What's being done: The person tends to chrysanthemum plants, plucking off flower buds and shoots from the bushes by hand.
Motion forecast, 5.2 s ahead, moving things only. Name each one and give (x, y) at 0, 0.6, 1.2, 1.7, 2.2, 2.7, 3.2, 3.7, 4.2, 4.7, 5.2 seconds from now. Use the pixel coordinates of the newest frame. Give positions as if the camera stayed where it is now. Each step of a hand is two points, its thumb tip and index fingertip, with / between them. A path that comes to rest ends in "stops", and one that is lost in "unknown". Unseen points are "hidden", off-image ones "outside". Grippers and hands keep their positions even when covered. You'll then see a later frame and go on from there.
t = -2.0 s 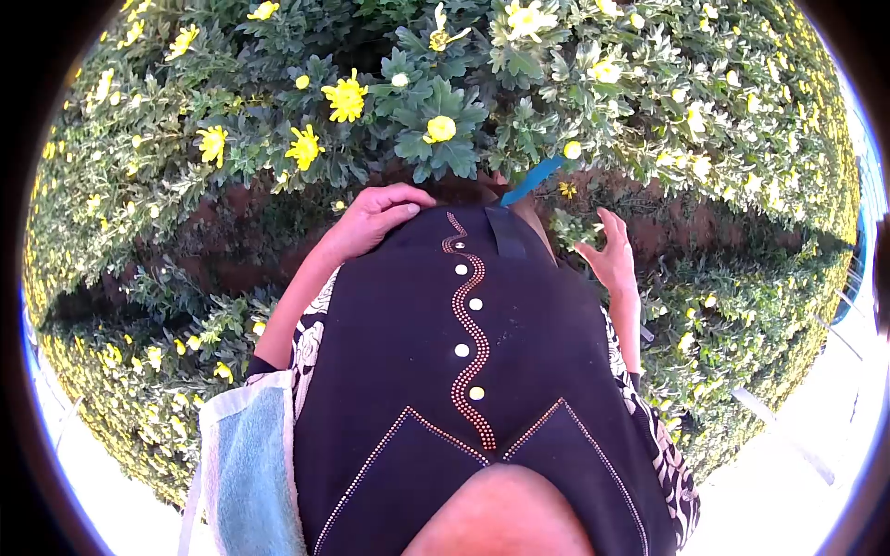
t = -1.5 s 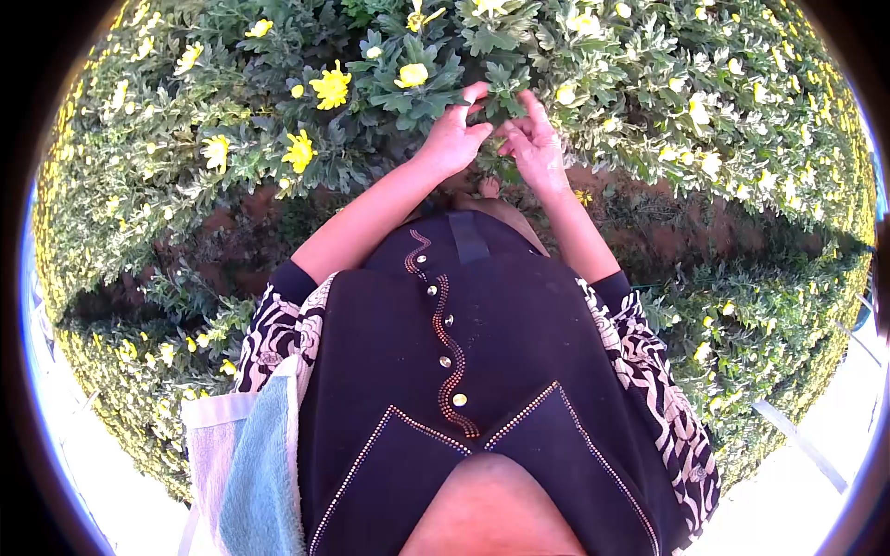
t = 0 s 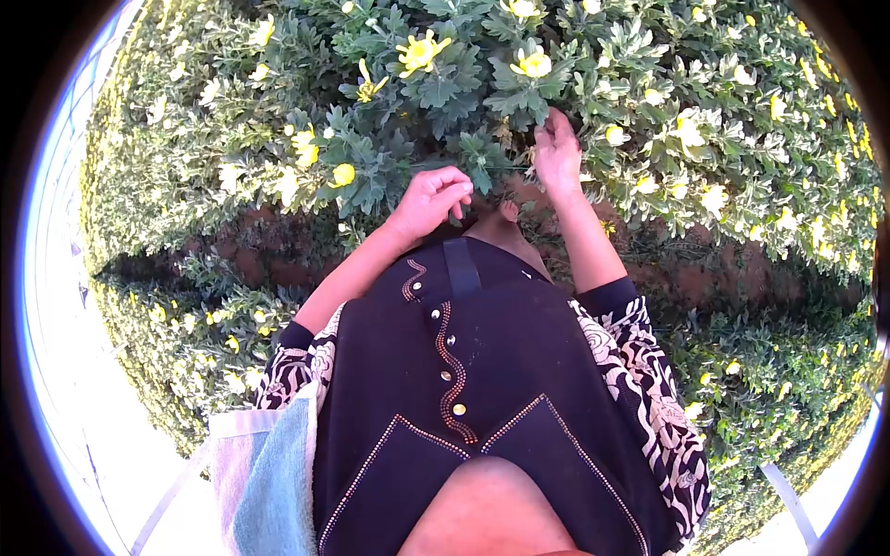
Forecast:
left hand: (467, 187)/(471, 193) (376, 214)/(374, 215) (340, 179)/(334, 158) (321, 183)/(323, 168) (319, 188)/(320, 174) (325, 218)/(327, 202) (307, 219)/(337, 211) (326, 210)/(348, 217) (318, 200)/(340, 204) (321, 152)/(315, 143) (313, 148)/(310, 140)
right hand: (540, 125)/(544, 111) (495, 176)/(494, 170) (384, 174)/(388, 157) (366, 185)/(364, 168) (397, 176)/(395, 168) (427, 191)/(431, 188) (426, 184)/(423, 180) (393, 176)/(390, 170) (332, 144)/(344, 120) (357, 171)/(344, 161) (398, 138)/(388, 138)

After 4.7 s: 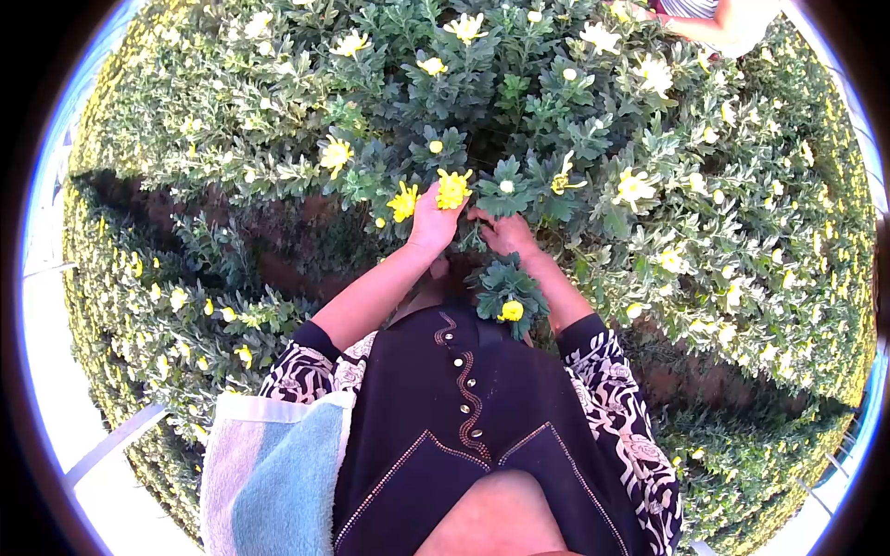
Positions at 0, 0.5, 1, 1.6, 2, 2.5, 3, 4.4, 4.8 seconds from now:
bunch of green shoots and buds: hidden hidden hidden (548, 121) (559, 125) (583, 102) (559, 111) (523, 36) (492, 50)
left hand: (466, 196)/(461, 182) (460, 187)/(455, 174) (486, 145)/(496, 150) (523, 125)/(517, 114) (523, 120)/(523, 116) (539, 117)/(539, 110) (539, 106)/(537, 89) (444, 46)/(433, 31) (465, 50)/(463, 44)
right hand: (484, 229)/(475, 212) (529, 214)/(516, 208) (566, 152)/(570, 139) (533, 106)/(537, 109) (540, 123)/(544, 121) (554, 97)/(569, 104) (541, 114)/(547, 104) (494, 32)/(502, 35) (463, 56)/(467, 56)

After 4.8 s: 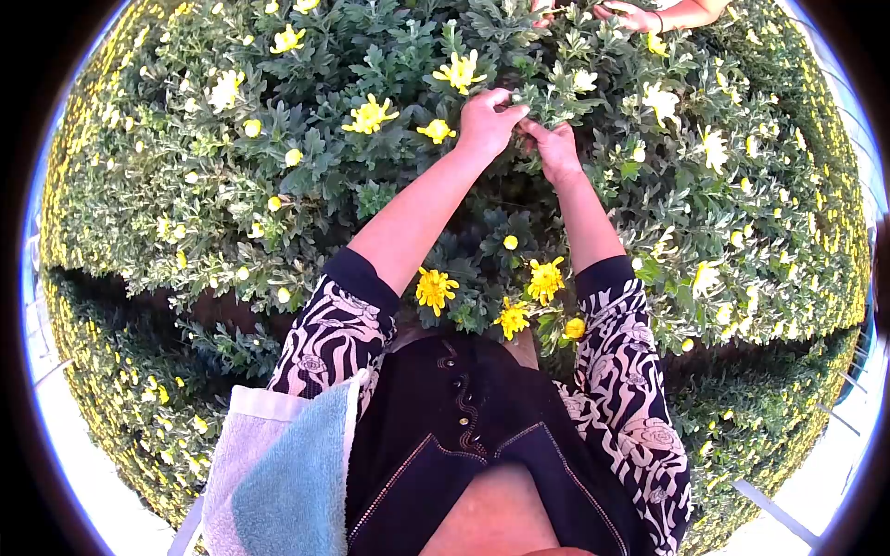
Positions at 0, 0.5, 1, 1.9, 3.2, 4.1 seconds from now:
bunch of green shoots and buds: (553, 111) (548, 113) (570, 123) (581, 108) (634, 370) (551, 404)
left hand: (523, 112)/(515, 100) (509, 120)/(507, 113) (502, 125)/(504, 115) (535, 156)/(541, 132) (395, 105)/(398, 108) (427, 62)/(430, 61)
right hand: (521, 119)/(522, 117) (518, 123)/(514, 125) (541, 125)/(541, 126) (556, 103)/(559, 107) (625, 344)/(626, 343) (541, 386)/(547, 385)

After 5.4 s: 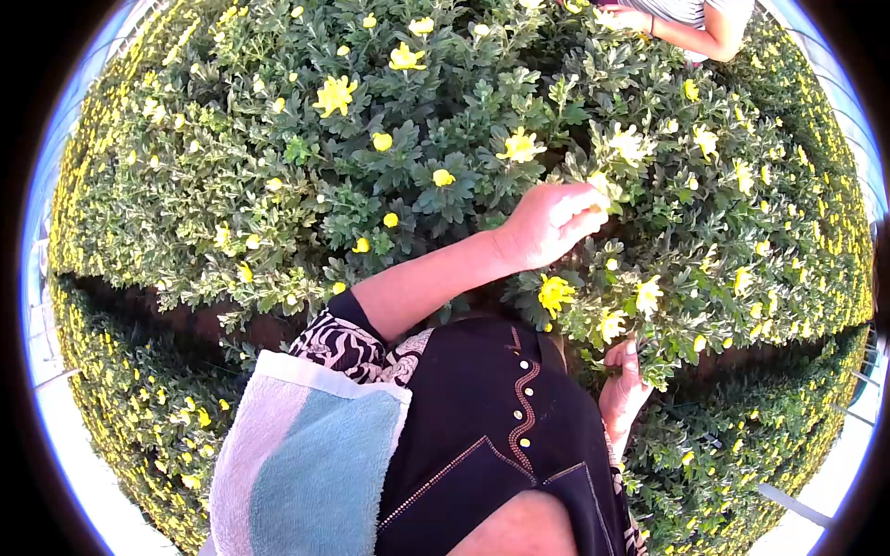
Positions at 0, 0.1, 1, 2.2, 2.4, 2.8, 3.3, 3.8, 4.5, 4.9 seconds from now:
bunch of green shoots and buds: (645, 361) (642, 356) hidden (582, 369) (600, 379) hidden hidden hidden hidden hidden
left hand: (598, 221)/(596, 212) (606, 309)/(611, 298) (531, 326)/(519, 316) (528, 254)/(521, 242) (537, 275)/(511, 272) (599, 344)/(602, 309) (595, 333)/(599, 329) (598, 344)/(601, 337) (600, 346)/(605, 334) (573, 356)/(580, 349)
right hand: (630, 346)/(631, 344) (623, 338)/(631, 321) (581, 352)/(579, 331) (582, 360)/(580, 348) (606, 380)/(607, 369) (584, 308)/(586, 301) (574, 306)/(573, 304) (599, 278)/(603, 274) (642, 223)/(649, 217) (631, 253)/(634, 252)

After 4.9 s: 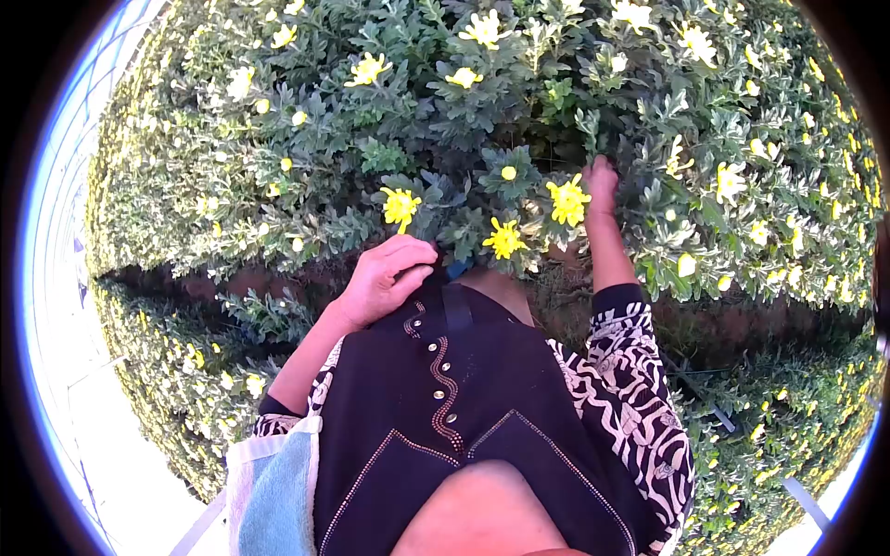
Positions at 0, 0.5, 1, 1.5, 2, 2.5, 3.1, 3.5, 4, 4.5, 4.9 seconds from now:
small green leafy sprig: hidden hidden hidden hidden (300, 178) (351, 161) (433, 140) (408, 117) (461, 128) (369, 135) (451, 139)
left hand: (426, 270)/(431, 260) (330, 266)/(333, 259) (290, 280)/(292, 278) (255, 221)/(255, 214) (281, 193)/(282, 184) (278, 206)/(278, 201) (299, 177)/(307, 163) (356, 109)/(349, 92) (341, 100)/(341, 98) (343, 97)/(342, 95) (332, 137)/(331, 132)
right hand: (582, 167)/(588, 167) (571, 218)/(584, 211) (516, 289)/(535, 290) (305, 197)/(308, 183) (291, 189)/(291, 177) (356, 191)/(366, 187) (401, 136)/(418, 118) (386, 114)/(394, 111) (442, 123)/(451, 127) (360, 130)/(368, 119) (425, 133)/(445, 130)

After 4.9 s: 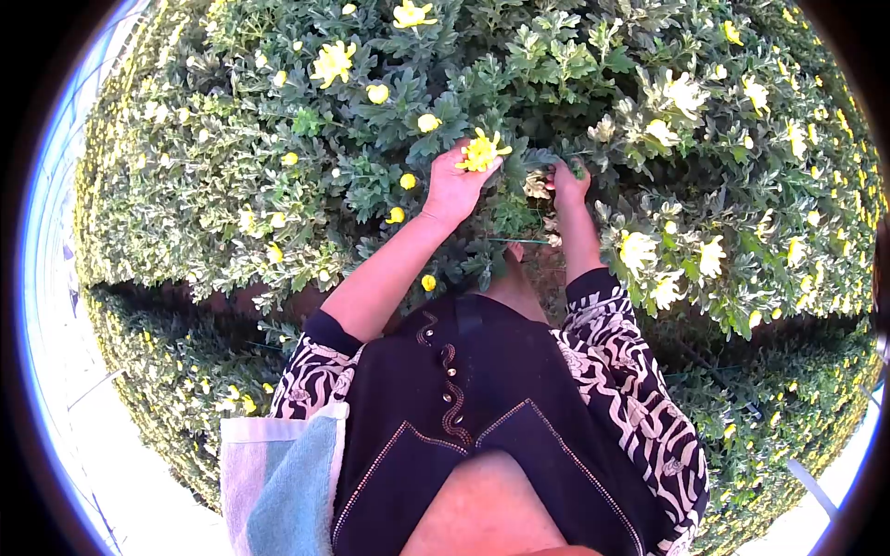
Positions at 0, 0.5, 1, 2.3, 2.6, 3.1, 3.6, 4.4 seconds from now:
small green leafy sprig: (573, 167) (537, 277) hidden hidden hidden hidden hidden hidden
left hand: (499, 162)/(494, 154) (450, 158)/(449, 134) (472, 128)/(440, 99) (448, 133)/(454, 106) (448, 139)/(454, 106) (450, 138)/(445, 104) (459, 129)/(454, 118) (459, 129)/(461, 127)
right hand: (548, 157)/(563, 154) (541, 272)/(536, 254) (480, 138)/(483, 114) (484, 115)/(478, 97) (483, 125)/(475, 102) (483, 132)/(476, 101) (480, 135)/(471, 104) (480, 142)/(473, 129)

